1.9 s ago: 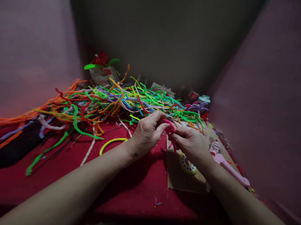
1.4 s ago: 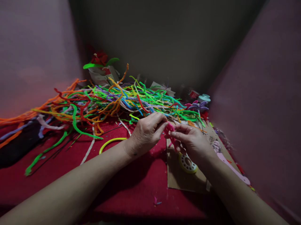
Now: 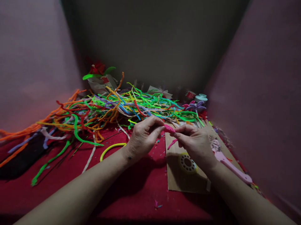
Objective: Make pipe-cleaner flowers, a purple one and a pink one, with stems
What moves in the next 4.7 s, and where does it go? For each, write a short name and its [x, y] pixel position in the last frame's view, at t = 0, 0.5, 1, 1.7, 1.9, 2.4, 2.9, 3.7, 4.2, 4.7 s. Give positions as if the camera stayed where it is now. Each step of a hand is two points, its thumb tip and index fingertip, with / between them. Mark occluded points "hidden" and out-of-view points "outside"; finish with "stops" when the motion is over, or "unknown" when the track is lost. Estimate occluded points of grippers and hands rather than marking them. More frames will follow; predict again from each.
pink pipe-cleaner petal: [170, 130] [179, 131] [183, 136] [172, 134] [169, 134] [171, 130] [170, 128] stops
left hand: [165, 128]/[165, 129] [166, 134]/[176, 133] [172, 149]/[188, 145] [164, 132]/[170, 135] [164, 129]/[166, 132] [165, 127]/[167, 124] [171, 130]/[165, 130] [173, 132]/[166, 129] [172, 134]/[168, 134] [159, 118]/[152, 125]
right hand: [172, 132]/[172, 134] [184, 135]/[182, 133] [188, 138]/[186, 136] [174, 138]/[173, 141] [170, 141]/[174, 143] [172, 138]/[176, 139] [170, 138]/[172, 139] [171, 137]/[173, 139] [170, 138]/[172, 141] [173, 135]/[176, 137]

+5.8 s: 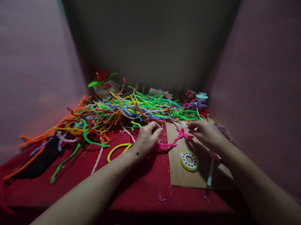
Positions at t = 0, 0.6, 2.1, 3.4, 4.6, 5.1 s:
pink pipe-cleaner petal: hidden hidden [177, 142] [180, 141] [169, 125] [157, 117]
pink hot glue gun: [214, 155] [214, 155] [214, 155] [214, 155] hidden [197, 124]
left hand: [163, 129]/[162, 133] [170, 145]/[169, 145] [181, 148]/[179, 156] [181, 147]/[177, 155] [172, 132]/[172, 136] [164, 122]/[164, 127]
right hand: [191, 131]/[188, 132] [201, 124]/[199, 125] [181, 134]/[179, 142] [181, 134]/[177, 140] unknown

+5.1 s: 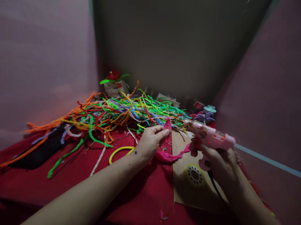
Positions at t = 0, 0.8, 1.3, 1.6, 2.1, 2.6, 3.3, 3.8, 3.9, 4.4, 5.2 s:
pink hot glue gun: [212, 137] [210, 141] [210, 141] [210, 142] stops
right hand: [199, 144]/[194, 142] [197, 146]/[194, 141] [197, 147]/[195, 145] [196, 149]/[195, 145] [198, 149]/[194, 139] [196, 150]/[192, 141] [197, 150]/[195, 148] [198, 149]/[193, 146] [198, 150]/[194, 146] [196, 150]/[193, 151] [197, 150]/[191, 144]

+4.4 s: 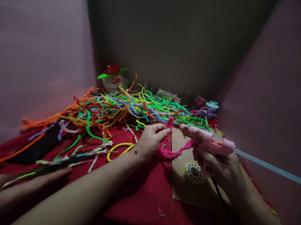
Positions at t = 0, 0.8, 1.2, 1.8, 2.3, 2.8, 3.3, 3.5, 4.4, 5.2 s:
right hand: [196, 148]/[194, 149] [197, 148]/[192, 141] [198, 148]/[191, 134] [198, 148]/[192, 133] [198, 148]/[192, 133] [197, 149]/[189, 132] [196, 150]/[190, 132] [196, 150]/[188, 133] [196, 148]/[189, 138] [197, 148]/[190, 132]

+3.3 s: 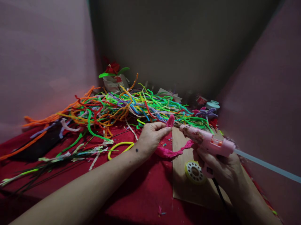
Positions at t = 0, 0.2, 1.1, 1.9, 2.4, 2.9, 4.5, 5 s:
pink hot glue gun: [212, 143] [211, 144] [212, 143] [212, 143] [216, 143] [219, 143] [213, 145] [214, 144]
right hand: [197, 149]/[191, 132] [197, 149]/[189, 132] [197, 148]/[190, 138] [198, 148]/[191, 132] [201, 147]/[194, 134] [201, 149]/[200, 146] [198, 149]/[190, 131] [198, 147]/[191, 135]

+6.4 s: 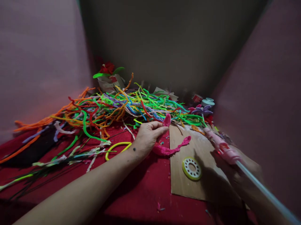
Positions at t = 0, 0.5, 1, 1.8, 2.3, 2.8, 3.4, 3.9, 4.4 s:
pink pipe-cleaner petal: [186, 141] [186, 141] [187, 143] [183, 128] [185, 129] [183, 129] [183, 129] stops
pink pipe-cleaner petal: [167, 121] [168, 122] [171, 124] [172, 125] [175, 129] stops
pink hot glue gun: [218, 154] [225, 160] [227, 161] [232, 164] stops
left hand: [171, 128]/[169, 132] [171, 129]/[170, 133] [173, 130]/[171, 136] [175, 131]/[174, 137] [176, 135]/[174, 141] stops

